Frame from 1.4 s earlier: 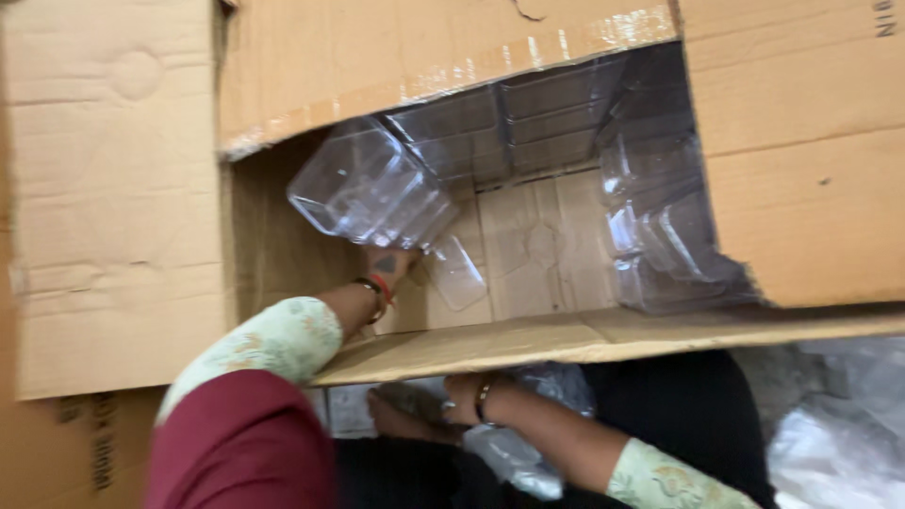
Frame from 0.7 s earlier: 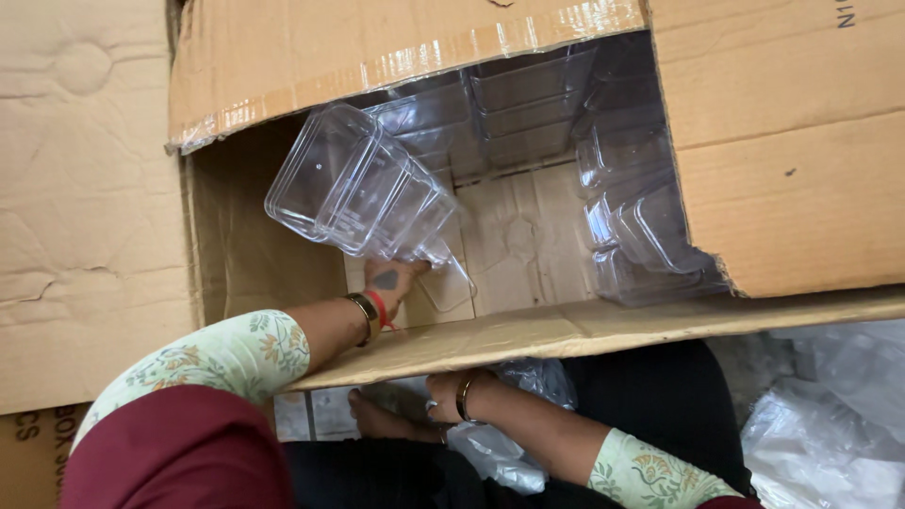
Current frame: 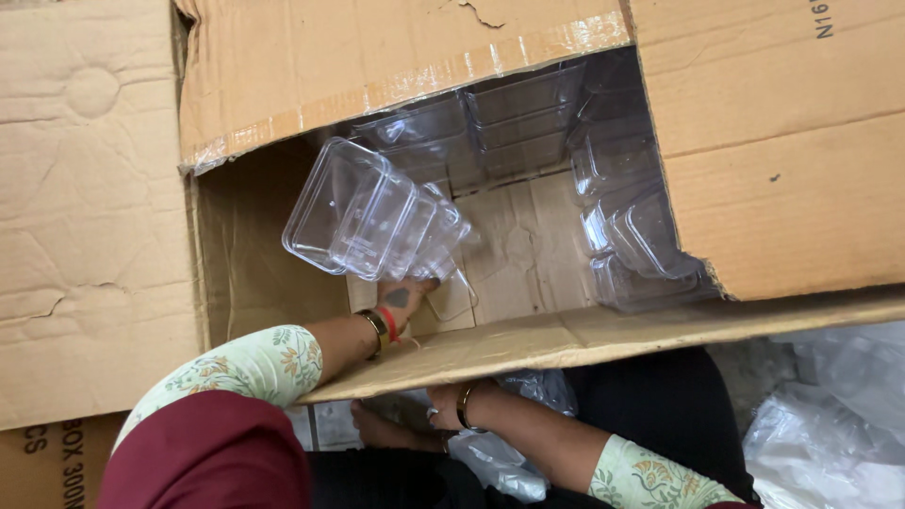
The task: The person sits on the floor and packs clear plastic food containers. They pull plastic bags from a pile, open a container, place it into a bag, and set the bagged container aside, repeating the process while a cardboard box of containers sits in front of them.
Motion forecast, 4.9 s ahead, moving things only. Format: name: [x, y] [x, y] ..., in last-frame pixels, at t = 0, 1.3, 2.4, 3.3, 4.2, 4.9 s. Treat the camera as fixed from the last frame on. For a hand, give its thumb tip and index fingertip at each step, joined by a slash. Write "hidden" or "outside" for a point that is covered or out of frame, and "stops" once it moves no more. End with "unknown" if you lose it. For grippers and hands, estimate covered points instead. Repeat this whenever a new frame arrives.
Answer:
stack of clear plastic containers: [375, 219] hidden outside outside outside outside
bunch of thin plastic bags: [502, 450] [548, 423] [585, 476] [609, 484] [645, 458] [611, 462]
left hand: [437, 280]/[419, 263] [357, 403]/[378, 377] [437, 390]/[456, 332] [418, 355]/[424, 356] [413, 435]/[460, 396] [414, 443]/[474, 412]
right hand: [435, 419]/[440, 394] [496, 377]/[485, 360] [526, 499]/[489, 466] [493, 460]/[464, 430] [513, 417]/[497, 401] [517, 425]/[464, 388]

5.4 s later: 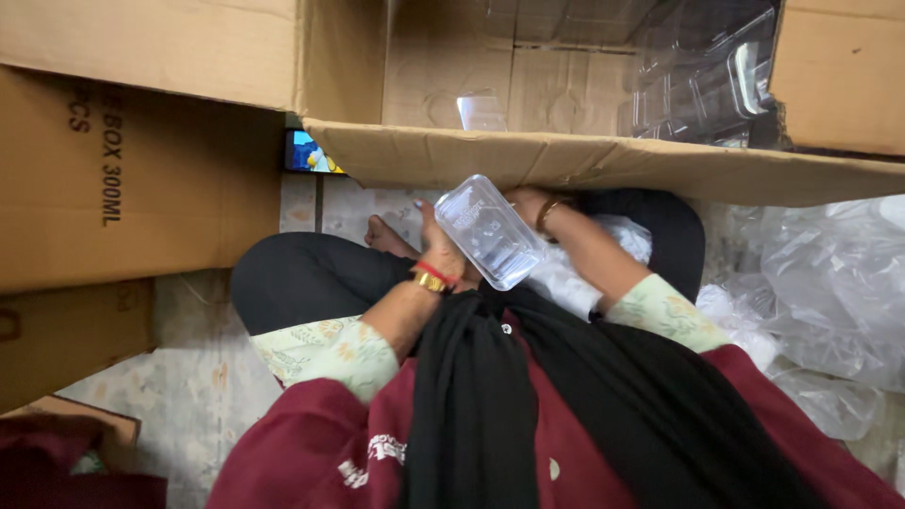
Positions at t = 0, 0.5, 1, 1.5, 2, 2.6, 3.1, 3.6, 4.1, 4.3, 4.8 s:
bunch of thin plastic bags: [580, 271] [578, 258] [574, 269] [573, 299] [547, 285] [562, 289] [603, 241] [604, 256] [613, 302] [661, 292] [681, 274]
clear container in plastic bag: hidden hidden hidden hidden hidden [479, 240] [501, 257] [494, 282] [685, 235] [850, 246] [810, 278]
left hand: [413, 198]/[463, 194] [426, 177]/[474, 184] [372, 194]/[391, 200] [548, 249]/[546, 247] [511, 233]/[517, 236] [442, 200]/[432, 174] [465, 211]/[466, 184] [452, 200]/[458, 201] [471, 198]/[469, 180] [442, 200]/[432, 183] [442, 212]/[430, 190]
right hand: [497, 211]/[491, 209] [468, 215]/[462, 211] [566, 204]/[563, 200] [593, 258]/[579, 249] [592, 241]/[572, 250] [522, 200]/[510, 173] [538, 219]/[530, 206] [533, 253]/[525, 219] [686, 283]/[678, 228] [798, 300]/[813, 275] [759, 290]/[720, 291]

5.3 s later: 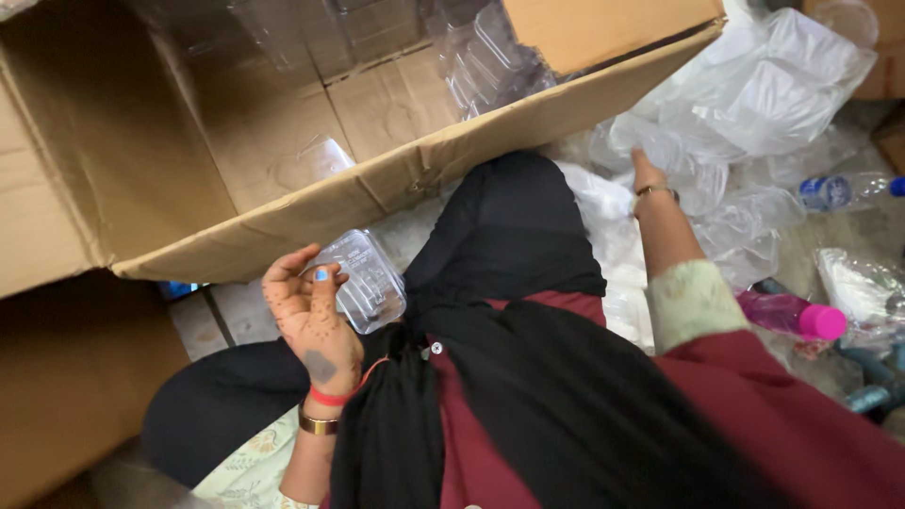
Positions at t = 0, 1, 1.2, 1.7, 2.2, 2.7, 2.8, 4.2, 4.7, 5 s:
bunch of thin plastic bags: [601, 198] [434, 280] [428, 288] [433, 290] [468, 209] [457, 209] [455, 202] [575, 244] [591, 206] [490, 257]
clear container in plastic bag: hidden hidden hidden hidden [400, 268] [391, 278] [403, 272] [590, 193] [629, 158] [629, 158]
left hand: [322, 270]/[300, 255] [392, 265]/[382, 254] [388, 258]/[383, 254] [336, 261]/[354, 266] [336, 251]/[328, 245] [338, 259]/[327, 242] [345, 252]/[335, 233] [342, 267]/[307, 251] [340, 276]/[302, 260] [432, 271]/[388, 219]
right hand: [633, 140]/[634, 164] [424, 235]/[422, 236] [423, 244]/[422, 246] [448, 237]/[446, 257] [404, 223]/[395, 205] [401, 239]/[388, 223] [400, 238]/[393, 225] [644, 181]/[602, 170] [589, 179]/[604, 182] [495, 209]/[482, 194]

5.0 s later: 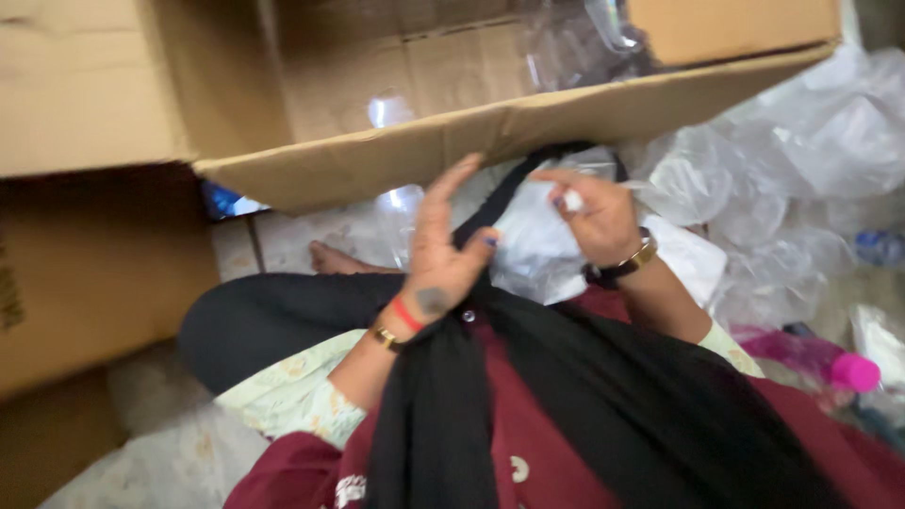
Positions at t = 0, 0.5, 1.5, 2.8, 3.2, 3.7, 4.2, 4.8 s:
bunch of thin plastic bags: [544, 238] [475, 263] [465, 264] [518, 189] [524, 230] [605, 245] [614, 198] [463, 244]
clear container in plastic bag: hidden hidden [426, 228] [432, 247] [449, 268] [697, 180] stops
left hand: [493, 235]/[462, 176] [455, 235]/[447, 215] [386, 206]/[385, 199] [367, 185]/[378, 187] [387, 210]/[392, 206] [380, 217]/[357, 197] [401, 224]/[380, 197] [436, 232]/[432, 223]
right hand: [562, 190]/[550, 174] [484, 211]/[464, 199] [451, 207]/[453, 205] [454, 212]/[445, 203] [491, 271]/[471, 260] [689, 212]/[642, 196] [618, 194]/[616, 187] [482, 157]/[460, 159]

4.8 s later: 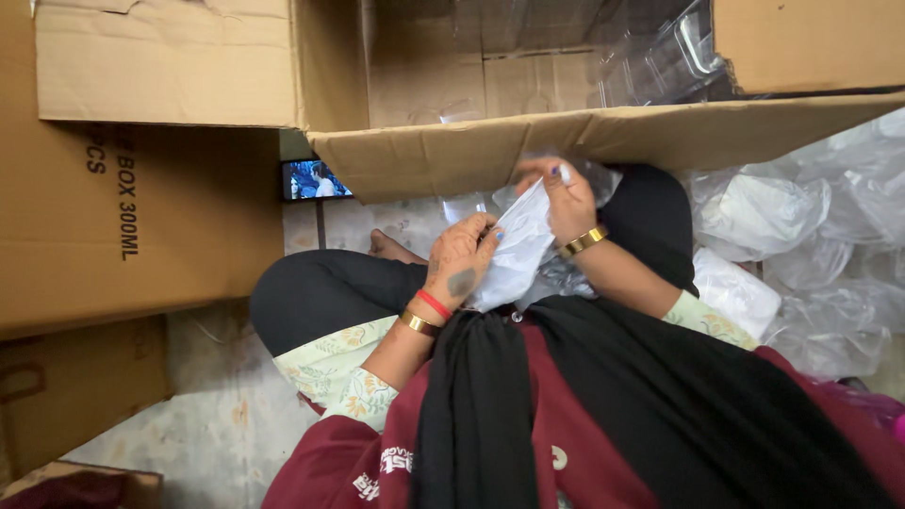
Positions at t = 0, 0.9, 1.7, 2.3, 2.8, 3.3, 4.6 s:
bunch of thin plastic bags: [520, 247] [539, 239] [537, 223] [524, 249] [508, 248] [507, 248] [498, 255]
left hand: [499, 231]/[495, 223] [524, 264]/[536, 254] [525, 254]/[538, 245] [535, 259]/[529, 211] [479, 207]/[482, 214] [486, 215]/[485, 213] [434, 185]/[431, 182]
right hand: [550, 168]/[527, 168] [578, 158]/[567, 192] [642, 130]/[620, 141] [534, 187]/[526, 189] [522, 188]/[521, 203] [507, 205]/[506, 206] [483, 186]/[494, 186]

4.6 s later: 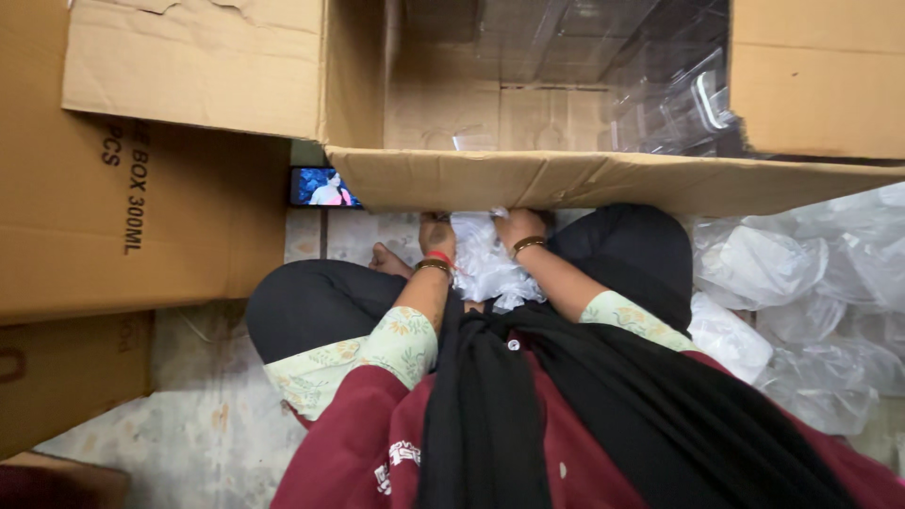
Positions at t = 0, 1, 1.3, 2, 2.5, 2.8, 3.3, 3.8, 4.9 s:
bunch of thin plastic bags: [498, 280] [494, 304] [513, 310] [535, 306] [652, 297] [619, 304] [518, 257] [483, 282] [431, 308]
clear container in plastic bag: [477, 240] [495, 261] [490, 270] [637, 244] [741, 243] [728, 246] hidden hidden hidden
stack of clear plastic containers: hidden hidden hidden hidden hidden hidden hidden [522, 9] [503, 49]
left hand: [441, 204]/[438, 201] [481, 230]/[483, 240] [444, 200]/[454, 205] [431, 208]/[434, 208] [437, 207]/[441, 211] [454, 207]/[456, 208] [503, 234]/[503, 221] [484, 149]/[487, 136] [487, 70]/[493, 55]
right hand: [490, 211]/[500, 211] [532, 274]/[533, 266] [526, 269]/[519, 251] [652, 290]/[611, 272] [701, 280]/[701, 262] [601, 298]/[614, 266] [476, 231]/[473, 208] [462, 261]/[451, 246] [439, 290]/[441, 286]

